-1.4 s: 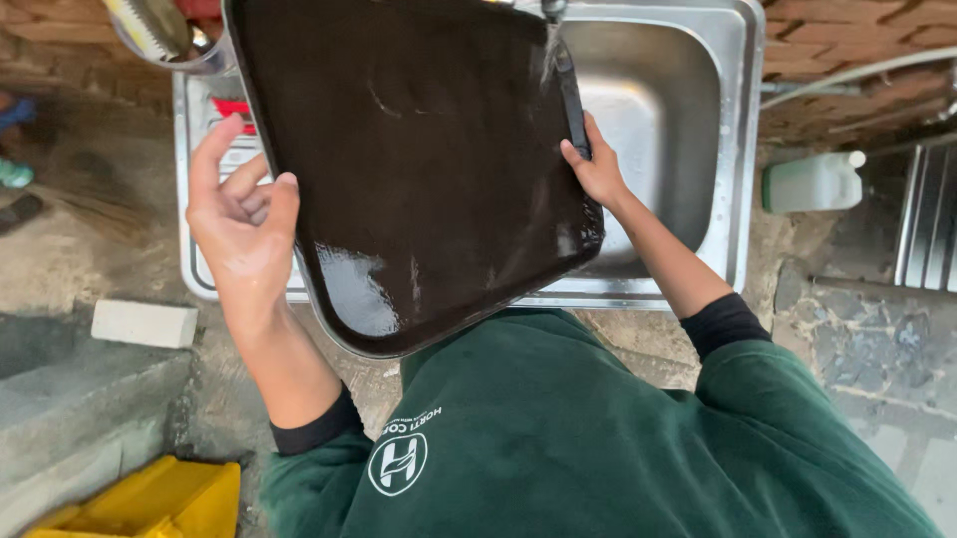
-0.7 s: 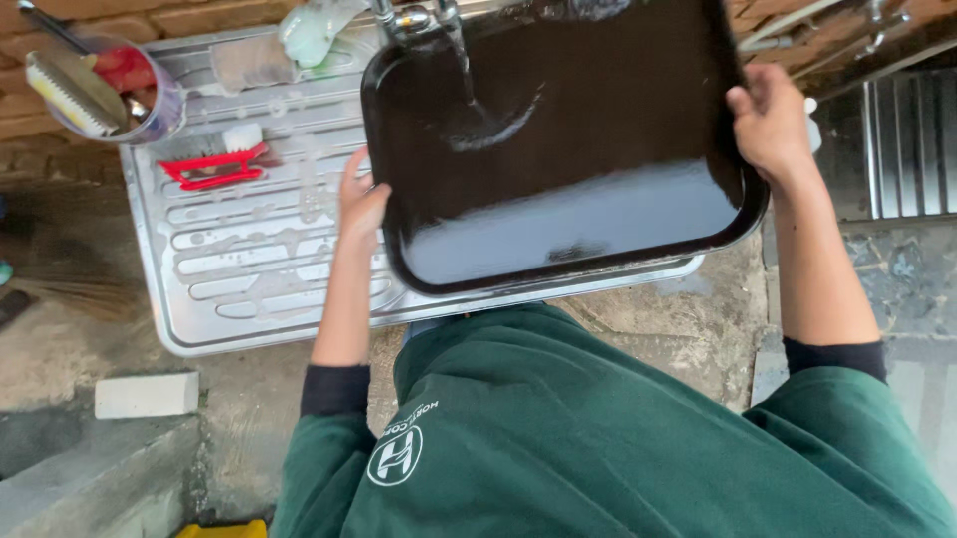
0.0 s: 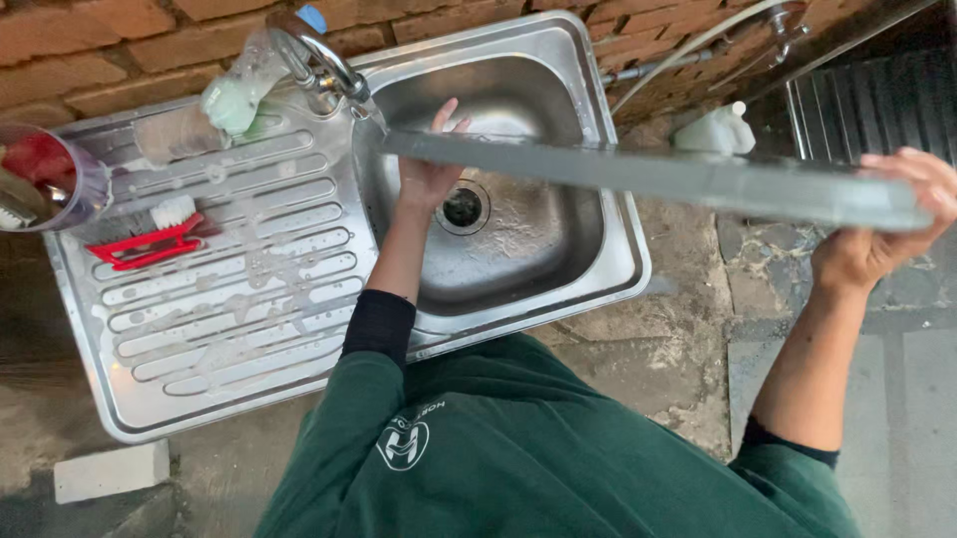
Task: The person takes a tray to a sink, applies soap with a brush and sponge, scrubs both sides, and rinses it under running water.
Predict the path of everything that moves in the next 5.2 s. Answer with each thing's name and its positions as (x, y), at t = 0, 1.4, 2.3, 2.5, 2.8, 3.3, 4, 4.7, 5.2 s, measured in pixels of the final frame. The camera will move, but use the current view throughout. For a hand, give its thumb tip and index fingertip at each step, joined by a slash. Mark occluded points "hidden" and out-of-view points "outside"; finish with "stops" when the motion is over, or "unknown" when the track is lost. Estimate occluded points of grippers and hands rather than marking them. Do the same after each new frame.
gray serving tray with dark brown top: (636, 173) (586, 146) (452, 192) (473, 200) (543, 197) (452, 193) (334, 235) (667, 117) (658, 161)
left hand: (416, 128)/(449, 109) (427, 119)/(402, 91) (323, 201)/(295, 181) (337, 203)/(302, 190) (391, 194)/(357, 185) (316, 212)/(288, 202) (194, 277)/(166, 268) (444, 122)/(471, 125) (456, 166)/(471, 117)
right hand: (875, 179)/(906, 163) (698, 203)/(751, 142) (584, 170)/(590, 152) (608, 162)/(617, 145) (691, 154)/(699, 134) (588, 147)/(594, 136) (461, 145)/(473, 159) (868, 86)/(846, 91) (886, 134)/(848, 98)

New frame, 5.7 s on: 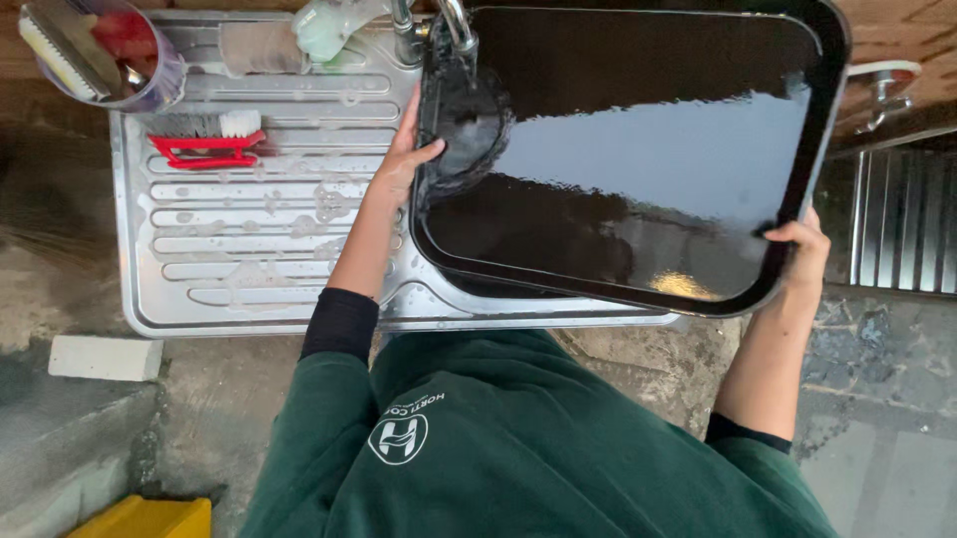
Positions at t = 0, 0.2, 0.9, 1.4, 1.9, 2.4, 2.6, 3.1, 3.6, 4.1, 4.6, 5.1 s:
gray serving tray with dark brown top: (621, 152) (525, 165) (416, 207) (453, 170) (635, 357) outside outside outside (841, 367) (851, 290) (872, 261) (767, 244)
left hand: (447, 152)/(422, 83) (377, 159)/(355, 87) (217, 134)/(235, 148) (300, 103)/(315, 133) (593, 151)/(584, 199) (793, 390)/(766, 413) (797, 387)/(770, 408) (819, 256)/(873, 288) (710, 208)/(721, 250) (704, 190)/(709, 199) (766, 271)/(725, 239) (720, 314)/(707, 313)
right hand: (776, 227)/(773, 189) (672, 239)/(674, 209) (561, 262)/(548, 249) (580, 289)/(579, 261) outside/(714, 519) outside outside outside outside (889, 473)/(905, 460) outside/(949, 332) (831, 258)/(816, 270)

